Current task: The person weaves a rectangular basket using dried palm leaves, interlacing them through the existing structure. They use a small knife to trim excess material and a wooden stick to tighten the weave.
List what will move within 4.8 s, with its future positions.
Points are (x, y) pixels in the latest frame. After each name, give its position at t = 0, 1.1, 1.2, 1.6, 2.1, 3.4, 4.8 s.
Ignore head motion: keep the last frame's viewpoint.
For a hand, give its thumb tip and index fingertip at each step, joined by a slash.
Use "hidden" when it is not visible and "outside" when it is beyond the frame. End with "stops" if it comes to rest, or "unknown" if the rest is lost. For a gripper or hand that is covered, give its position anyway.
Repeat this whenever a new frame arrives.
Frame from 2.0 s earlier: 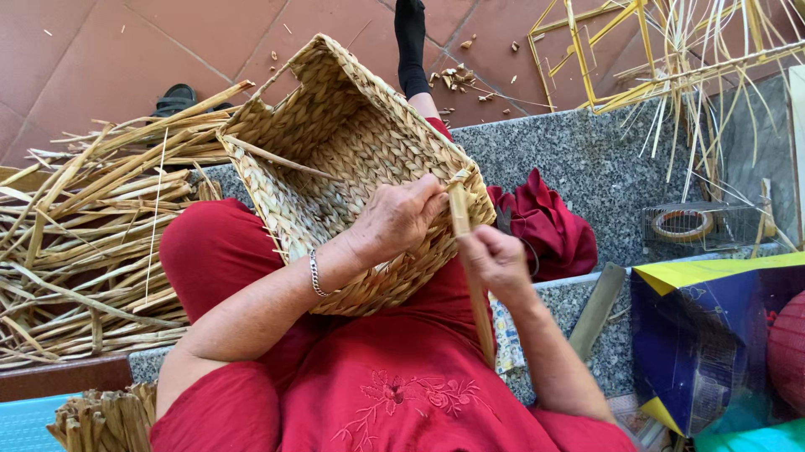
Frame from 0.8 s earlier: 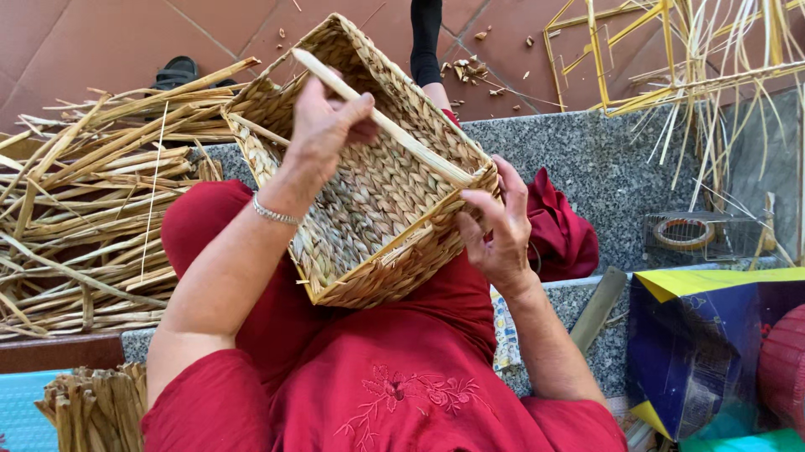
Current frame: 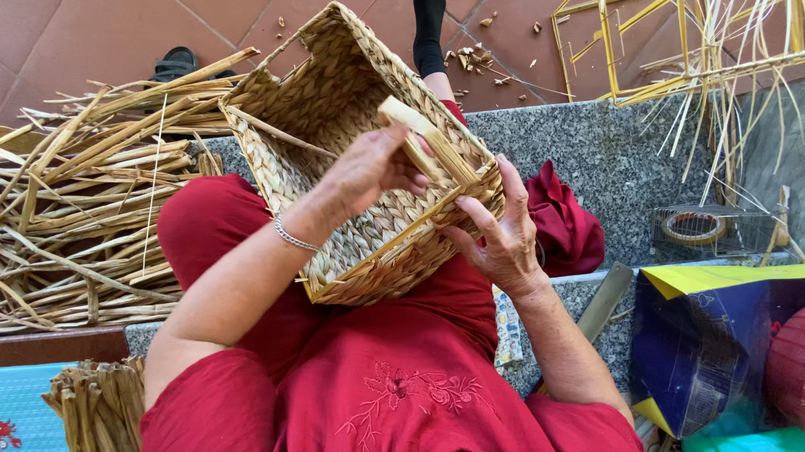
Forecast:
flat dried palm leaf strip: (415, 129) (425, 141) (427, 137) (438, 127) (458, 119) (470, 272) (420, 277)
left hand: (408, 125)/(423, 151) (449, 190)/(453, 180) (451, 189)/(456, 182) (450, 169)/(455, 181) (454, 176)/(455, 179) (450, 213)/(464, 184) (438, 206)/(441, 193)
right hand: (443, 227)/(462, 196) (449, 225)/(469, 196) (449, 208)/(473, 190) (460, 206)/(470, 204) (455, 205)/(465, 203) (498, 347)/(502, 332) (481, 217)/(483, 214)

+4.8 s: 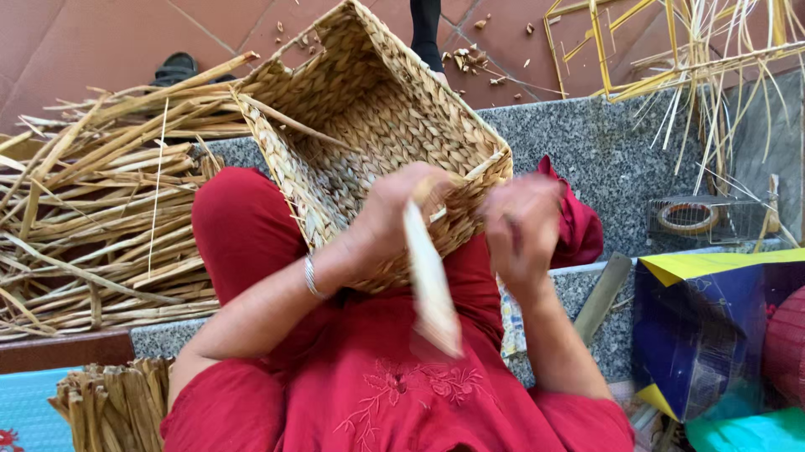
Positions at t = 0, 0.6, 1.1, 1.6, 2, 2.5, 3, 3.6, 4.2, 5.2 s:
flat dried palm leaf strip: (428, 270) (375, 125) (383, 137) (429, 154) (431, 153) (433, 155) (429, 172) (481, 242) (479, 277) (357, 187)
left hand: (445, 200)/(449, 188) (379, 122)/(319, 66) (367, 141)/(360, 113) (435, 162)/(439, 158) (452, 186)/(456, 174) (455, 181)/(454, 175) (447, 193)/(454, 184) (448, 204)/(461, 146) (438, 224)/(463, 173) (407, 208)/(397, 182)
right hand: (488, 208)/(490, 206) (464, 193)/(504, 141) (464, 199)/(510, 142) (467, 198)/(509, 142) (463, 199)/(519, 147) (456, 203)/(481, 191) (459, 203)/(472, 204) (508, 288)/(517, 291) (465, 243)/(470, 252) (437, 238)/(430, 217)

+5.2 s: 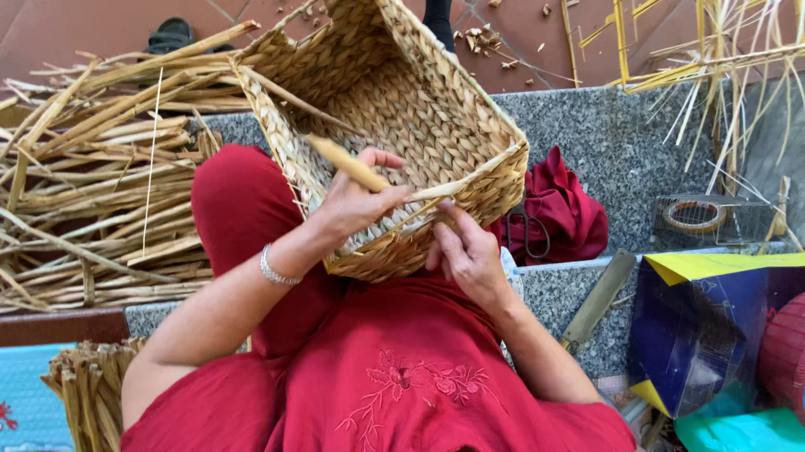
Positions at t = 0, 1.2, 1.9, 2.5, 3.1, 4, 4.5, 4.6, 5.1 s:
flat dried palm leaf strip: (357, 168) (467, 276) (382, 183) (433, 206) (412, 206) (411, 213) (414, 214) (416, 210) (400, 216)
left hand: (410, 192)/(399, 164) (440, 234)/(458, 204) (384, 203)/(379, 221) (440, 242)/(441, 166) (396, 209)/(397, 209) (384, 220)/(413, 212) (429, 232)/(427, 191) (414, 222)/(418, 188) (376, 216)/(387, 219)
right hand: (440, 225)/(433, 202) (452, 284)/(465, 281) (434, 188)/(454, 184) (444, 180)/(452, 175) (436, 183)/(449, 180) (422, 192)/(439, 188) (421, 193)/(436, 179) (422, 190)/(438, 175) (423, 191)/(444, 186)

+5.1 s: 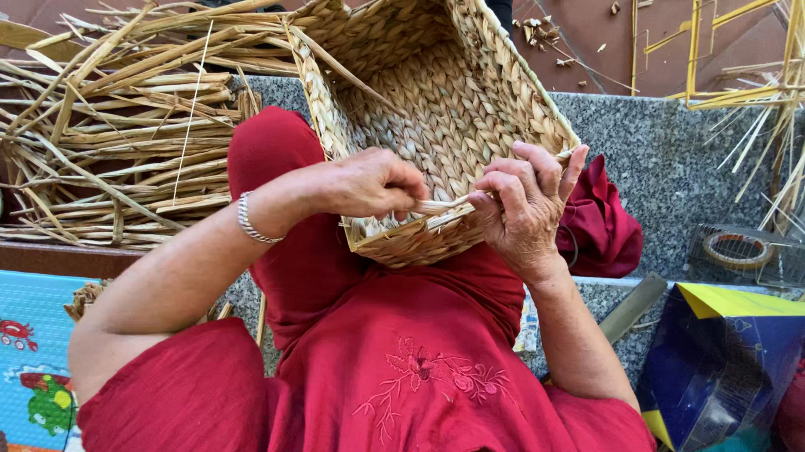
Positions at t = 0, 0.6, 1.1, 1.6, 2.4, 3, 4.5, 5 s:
woven rectangular basket: (428, 118) (425, 117) (425, 118) (422, 119) (428, 116) (453, 112) (458, 121) (460, 120)
flat dried palm leaf strip: (435, 206) (448, 204) (456, 203) (443, 208) (454, 206) (494, 208) (466, 190) (470, 196)
left hand: (411, 203)/(421, 207) (420, 219)/(465, 184) (445, 218)/(461, 187) (423, 212)/(426, 213) (444, 220)/(453, 213) (469, 213)/(487, 183) (443, 190)/(458, 181) (450, 207)/(459, 196)
right hand: (465, 183)/(486, 181) (470, 184)/(489, 179) (467, 184)/(488, 180) (465, 185)/(487, 180) (459, 224)/(473, 204) (498, 223)/(505, 225) (460, 218)/(485, 209) (463, 220)/(478, 211)

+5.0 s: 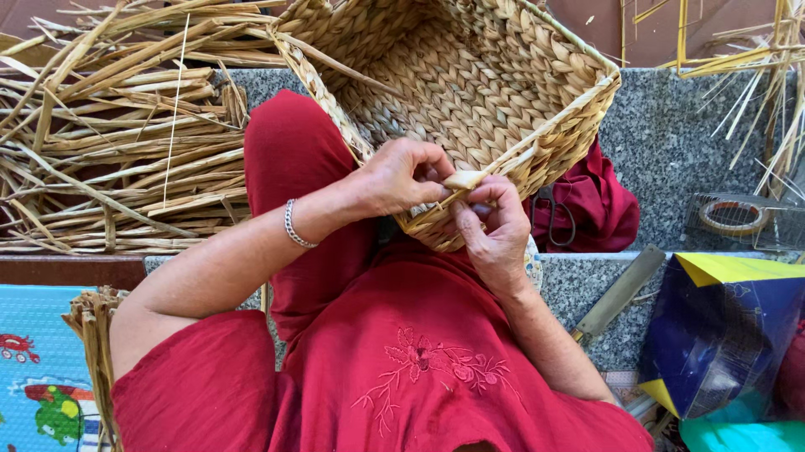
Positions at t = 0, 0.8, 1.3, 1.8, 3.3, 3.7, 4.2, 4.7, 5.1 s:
woven rectangular basket: (448, 103) (444, 99) (444, 97) (444, 99) (453, 97) (450, 98) (482, 102) (487, 104) (487, 84)
flat dried palm leaf strip: (463, 181) (468, 191) (472, 206) (466, 210) (471, 196) (465, 194) (475, 178) (465, 178) (471, 137)
dark metal scissors: (547, 206) (547, 206) (547, 206) (547, 206) (547, 206) (547, 206) (547, 206) (547, 206) (539, 188)
left hand: (443, 194)/(452, 182) (450, 197)/(444, 195) (456, 208)/(459, 194) (439, 221)/(454, 192) (437, 212)/(450, 167) (440, 202)/(444, 181) (451, 196)/(461, 151) (446, 178)/(453, 158) (454, 129)/(462, 117)
right hand: (457, 206)/(471, 197) (463, 209)/(464, 205) (484, 211)/(480, 225) (461, 218)/(469, 235) (456, 213)/(488, 181) (462, 215)/(472, 213) (589, 265)/(595, 268) (588, 278)/(594, 282) (528, 203)/(544, 199)

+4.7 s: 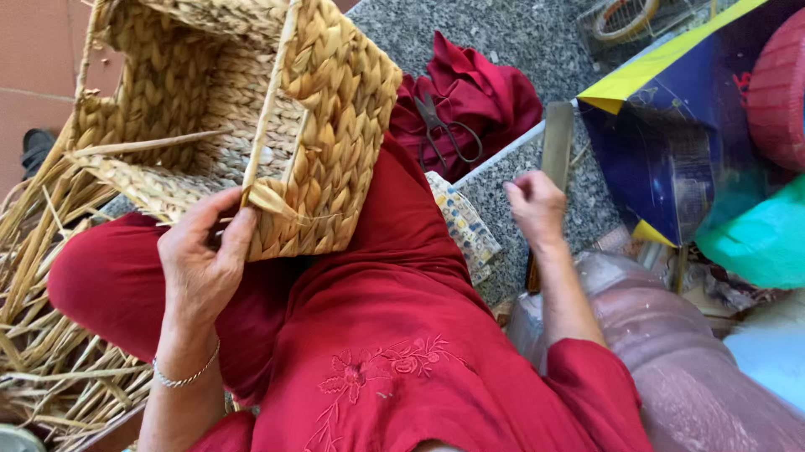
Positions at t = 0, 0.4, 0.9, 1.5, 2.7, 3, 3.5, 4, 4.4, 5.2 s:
woven rectangular basket: (233, 126) (207, 113) (180, 125) (176, 131) (182, 128) (177, 128) (178, 124) (175, 123) (174, 123) (165, 134)
flat dried palm leaf strip: (270, 201) (238, 167) (240, 177) (247, 165) (256, 154) (258, 158) (257, 149) (261, 151) (263, 154) (445, 81)
dark metal scissors: (436, 128) (427, 124) (440, 136) (299, 186) (288, 189) (293, 194) (291, 195) (291, 196) (304, 205) (446, 123)
left hand: (248, 215)/(243, 193) (214, 171)/(216, 155) (222, 182)/(214, 159) (226, 178)/(227, 173) (237, 176)/(233, 169) (235, 179)/(235, 167) (237, 176)/(237, 167) (237, 177)/(237, 170) (239, 176)/(239, 169) (234, 181)/(238, 179)
right hand: (510, 185)/(517, 185) (428, 144)/(440, 130) (431, 156)/(449, 123) (306, 203)/(285, 141) (297, 207)/(280, 154) (295, 207)/(278, 155) (293, 216)/(282, 159) (292, 223)/(282, 155) (297, 220)/(287, 169) (428, 133)/(452, 109)

